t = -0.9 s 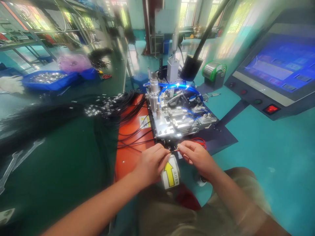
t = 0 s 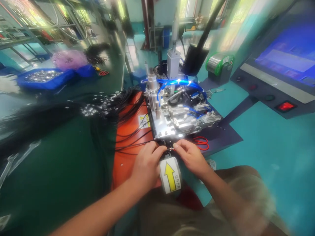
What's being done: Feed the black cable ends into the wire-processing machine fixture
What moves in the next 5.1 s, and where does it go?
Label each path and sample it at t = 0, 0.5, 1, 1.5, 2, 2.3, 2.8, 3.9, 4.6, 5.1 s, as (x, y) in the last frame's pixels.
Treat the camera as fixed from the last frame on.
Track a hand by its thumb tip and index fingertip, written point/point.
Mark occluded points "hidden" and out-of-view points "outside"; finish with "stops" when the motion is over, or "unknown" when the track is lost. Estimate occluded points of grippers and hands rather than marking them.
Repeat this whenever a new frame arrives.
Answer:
left hand: (159, 154)/(167, 151) (156, 155)/(164, 151) (156, 156)/(164, 152) (157, 155)/(164, 152) (156, 156)/(164, 152) (157, 156)/(164, 153) (156, 157)/(164, 153) (159, 158)/(164, 158) (157, 158)/(161, 160) (156, 157)/(160, 160)

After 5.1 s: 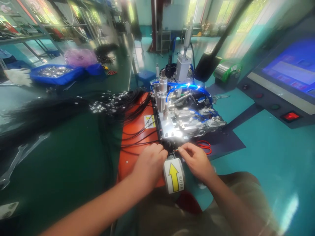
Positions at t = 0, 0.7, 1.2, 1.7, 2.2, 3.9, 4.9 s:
black cable: (172, 151) (171, 150) (171, 150) (171, 150) (172, 151) (142, 155) (142, 155)
left hand: (161, 156)/(164, 160) (163, 156)/(164, 161) (163, 157)/(164, 161) (163, 157)/(166, 159) (163, 157)/(164, 161) (108, 126)/(117, 124) (117, 155)/(111, 148)
right hand: (179, 148)/(179, 153) (179, 148)/(175, 149) (179, 149)/(178, 152) (178, 148)/(176, 152) (179, 148)/(178, 153) (161, 190)/(162, 197) (168, 196)/(165, 204)

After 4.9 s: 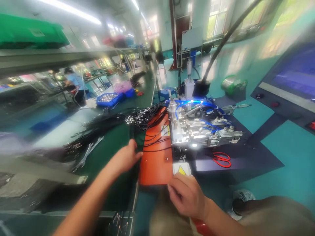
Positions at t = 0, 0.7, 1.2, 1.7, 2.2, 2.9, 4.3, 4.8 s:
black cable: hidden (152, 165) (154, 166) (153, 167) (161, 167) (176, 168) (185, 161) (185, 161)
left hand: (141, 153)/(137, 148) (150, 152)/(150, 154) (151, 151)/(152, 155) (150, 152)/(151, 154) (158, 157)/(160, 156) (170, 167)/(174, 168) (182, 162)/(182, 163) (182, 162)/(184, 164)
right hand: (174, 188)/(171, 193) (175, 184)/(175, 189) (173, 185)/(173, 188) (173, 186)/(173, 188) (175, 184)/(170, 177) (182, 173)/(182, 171) (192, 160)/(190, 166) (188, 163)/(191, 164)

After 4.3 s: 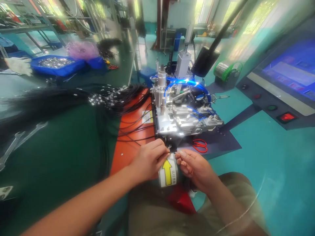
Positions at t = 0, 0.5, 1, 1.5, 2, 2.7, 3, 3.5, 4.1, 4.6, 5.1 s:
black cable: (171, 153) (171, 153) (172, 153) (171, 153) (171, 151) (171, 150) (170, 149) (167, 147) stops
left hand: (168, 154)/(168, 156) (168, 155)/(169, 157) (168, 155)/(168, 157) (167, 154)/(168, 157) (169, 154)/(170, 155) (165, 153)/(166, 158) (164, 153)/(165, 156) (157, 151)/(164, 149) (155, 151)/(163, 148) stops
right hand: (179, 152)/(176, 158) (175, 155)/(177, 156) (183, 149)/(181, 155) (176, 154)/(179, 155) (174, 150)/(176, 153) (178, 145)/(178, 151) (177, 145)/(179, 153) (173, 142)/(173, 149) (173, 143)/(173, 149) (173, 143)/(172, 149) (178, 150)/(172, 147)

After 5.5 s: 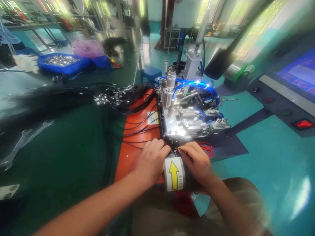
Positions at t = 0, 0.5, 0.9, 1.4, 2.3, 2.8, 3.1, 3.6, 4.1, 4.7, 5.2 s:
black cable: (174, 149) (174, 150) (175, 149) (174, 148) (173, 149) (164, 148) (140, 149) stops
black cable: hidden hidden hidden hidden hidden hidden hidden hidden (143, 177) (182, 155) (179, 154)
left hand: (163, 153)/(169, 155) (162, 154)/(168, 155) (162, 153)/(168, 155) (163, 153)/(168, 155) (161, 155)/(164, 158) (157, 150)/(157, 152) (116, 117)/(114, 121) (109, 115)/(104, 123) (152, 158)/(161, 162) (176, 157)/(181, 155) (176, 156)/(180, 156)
right hand: (183, 152)/(177, 150) (182, 150)/(180, 153) (181, 148)/(178, 150) (180, 146)/(177, 148) (179, 146)/(179, 152) (180, 181)/(174, 179) (134, 222)/(129, 210) (108, 167)/(104, 161) (151, 191)/(141, 180) (188, 162)/(184, 155) (184, 158)/(180, 157)

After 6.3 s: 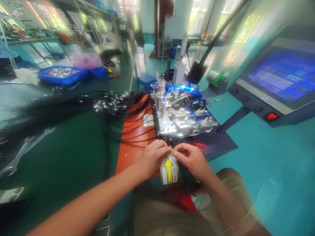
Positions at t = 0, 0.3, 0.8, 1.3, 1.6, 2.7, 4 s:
left hand: (169, 153)/(173, 153) (167, 150)/(168, 150) (167, 153)/(168, 155) (167, 152)/(168, 155) (166, 152)/(168, 155) (168, 153)/(170, 154) (159, 149)/(167, 147)
right hand: (174, 153)/(173, 154) (175, 151)/(174, 153) (173, 149)/(173, 153) (179, 147)/(178, 149) (174, 152)/(174, 151) (173, 151)/(174, 149) (173, 143)/(173, 148)

